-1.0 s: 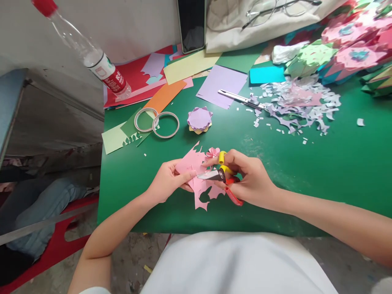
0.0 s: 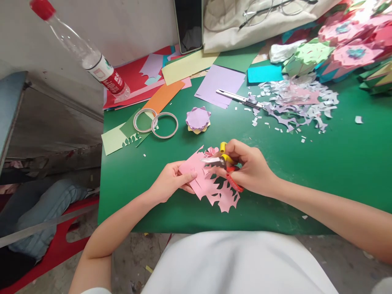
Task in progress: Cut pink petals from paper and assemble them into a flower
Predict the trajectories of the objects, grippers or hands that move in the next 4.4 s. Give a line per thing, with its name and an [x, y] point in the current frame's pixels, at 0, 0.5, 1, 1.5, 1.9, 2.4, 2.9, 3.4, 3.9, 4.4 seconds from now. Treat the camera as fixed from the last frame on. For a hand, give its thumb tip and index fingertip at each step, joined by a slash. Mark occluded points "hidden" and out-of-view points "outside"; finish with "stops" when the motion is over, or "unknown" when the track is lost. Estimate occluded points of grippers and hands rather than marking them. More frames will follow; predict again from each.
red and yellow scissors: [224, 163] [219, 165] [308, 87] [299, 87] [236, 163] [225, 173] [232, 162] [227, 175] [224, 187] [223, 190]
jagged pink paper sheet: [205, 177] [208, 179] [205, 177] [201, 171] [190, 159] [184, 170] [191, 155] [156, 152] [166, 170] [167, 176]
small pink paper offcut: hidden hidden [243, 115] [258, 107] stops
left hand: [203, 172]/[201, 171] [205, 174]/[202, 171] [201, 171]/[199, 170] [195, 162]/[192, 167] [178, 151]/[177, 160] [207, 179]/[203, 182] [198, 166]/[190, 170] [174, 157]/[173, 156] [186, 169]/[196, 180] [191, 175]/[202, 185]
right hand: [207, 172]/[233, 160] [211, 170]/[227, 164] [254, 108]/[300, 96] [264, 97]/[293, 96] [218, 176]/[236, 158] [210, 179]/[226, 169] [218, 171]/[229, 162] [206, 193]/[217, 169] [205, 206]/[218, 185] [203, 208]/[219, 187]

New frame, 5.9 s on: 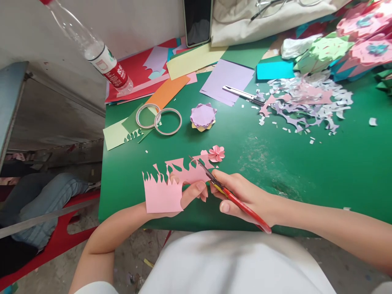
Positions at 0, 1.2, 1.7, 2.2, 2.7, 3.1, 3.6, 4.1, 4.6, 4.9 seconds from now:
jagged pink paper sheet: [173, 185] [173, 173] [173, 171] [175, 166] stops
left hand: [205, 182]/[205, 201] [203, 179]/[200, 199] [201, 179]/[200, 197] [194, 178]/[195, 196] [192, 178]/[190, 197] [190, 177]/[188, 197] [188, 178]/[187, 197] [189, 177]/[188, 195] [190, 179]/[189, 195] [191, 179]/[188, 194]

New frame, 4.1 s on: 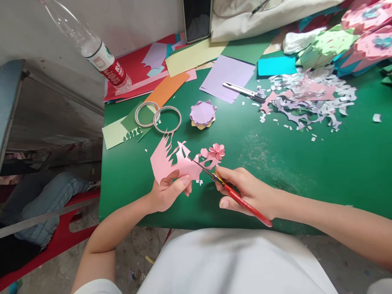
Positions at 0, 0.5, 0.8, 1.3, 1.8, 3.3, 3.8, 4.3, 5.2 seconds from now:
jagged pink paper sheet: [175, 164] [174, 165] [173, 165] [173, 165] [172, 165] [171, 165] [172, 166] [167, 170] [161, 170]
left hand: [188, 175]/[187, 194] [190, 178]/[189, 193] [191, 178]/[188, 192] [191, 177]/[189, 193] [191, 177]/[189, 194] [190, 177]/[194, 189] [186, 181]/[190, 183] [184, 185]/[188, 185] [181, 181]/[198, 178]
right hand: [219, 204]/[228, 189] [216, 203]/[227, 189] [216, 202]/[228, 189] [211, 197]/[228, 188] [211, 198]/[228, 188] [212, 198]/[227, 189] [212, 198]/[226, 190] [211, 199]/[229, 188] [211, 202]/[232, 191]

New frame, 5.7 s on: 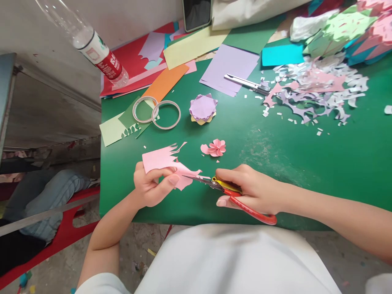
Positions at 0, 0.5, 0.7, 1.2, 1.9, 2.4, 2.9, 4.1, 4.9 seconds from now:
red and yellow scissors: [227, 189] [228, 190] [226, 189] [225, 190] [225, 191] [224, 192] [224, 192] [230, 200] [226, 198]
jagged pink paper sheet: [167, 164] [172, 161] [170, 160] [164, 164] [163, 168] [184, 159] [187, 162] [187, 155] [196, 159]
left hand: [178, 175]/[175, 184] [192, 189]/[189, 181] [188, 176]/[194, 182] [183, 176]/[191, 184] [179, 178]/[191, 180] [180, 174]/[183, 189] [177, 173]/[183, 187] [178, 172]/[185, 184] [194, 180]/[198, 192]
right hand: [211, 200]/[234, 188] [212, 198]/[233, 190] [211, 199]/[232, 190] [211, 201]/[234, 191] [212, 202]/[235, 192] [210, 202]/[233, 193] [209, 201]/[231, 194] [220, 234]/[226, 198] [216, 227]/[215, 196]

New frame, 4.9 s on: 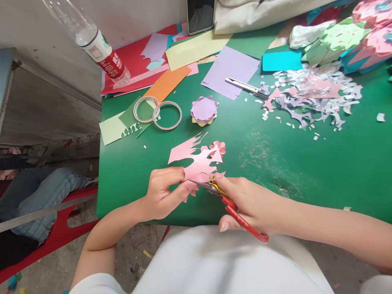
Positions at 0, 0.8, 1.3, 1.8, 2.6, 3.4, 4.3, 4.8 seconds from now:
red and yellow scissors: [226, 199] [224, 199] [225, 199] [233, 198] [229, 197] [228, 196] [231, 194] [231, 191]
jagged pink paper sheet: [197, 160] [198, 161] [199, 161] [196, 160] [205, 169] [206, 171] [207, 162] [212, 153]
left hand: [195, 180]/[198, 193] [194, 178]/[196, 194] [192, 177]/[194, 193] [185, 175]/[188, 188] [194, 182]/[198, 195] [188, 185]/[191, 198] [190, 174]/[183, 186] [191, 175]/[184, 183]
right hand: [216, 227]/[214, 197] [210, 220]/[219, 197] [217, 232]/[211, 195] [245, 229]/[233, 200] [229, 228]/[222, 201] [219, 230]/[218, 202] [224, 225]/[237, 194] [226, 220]/[238, 193]

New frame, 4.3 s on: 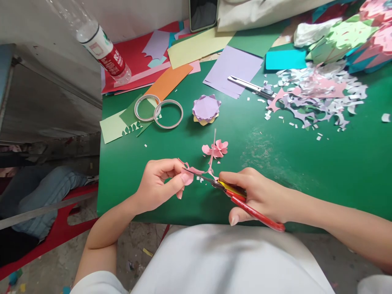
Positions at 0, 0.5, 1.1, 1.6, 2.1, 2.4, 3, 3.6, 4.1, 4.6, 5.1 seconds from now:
red and yellow scissors: [233, 194] [233, 190] [260, 187] [253, 187] [239, 188] [226, 195] [236, 184] [232, 186] [230, 190] stops
jagged pink paper sheet: [209, 161] [214, 153] [229, 143] [230, 146] [199, 161] [202, 161] [182, 150] [189, 154] [198, 157] [199, 153] [206, 158]
left hand: [192, 174]/[184, 185] [193, 174]/[185, 182] [193, 164]/[191, 171] [203, 154]/[197, 157] [176, 196]/[185, 162] [195, 176]/[196, 177] [185, 155]/[178, 161] [189, 162]/[176, 164] [198, 171]/[198, 174] [193, 171]/[194, 171] [199, 178]/[199, 188]
right hand: [227, 225]/[239, 194] [228, 220]/[240, 193] [280, 233]/[251, 193] [281, 234]/[248, 195] [245, 221]/[242, 192] [222, 234]/[230, 195] [254, 217]/[234, 190] [241, 218]/[236, 192] [238, 219]/[232, 194] [238, 219]/[228, 196] [233, 221]/[223, 197]

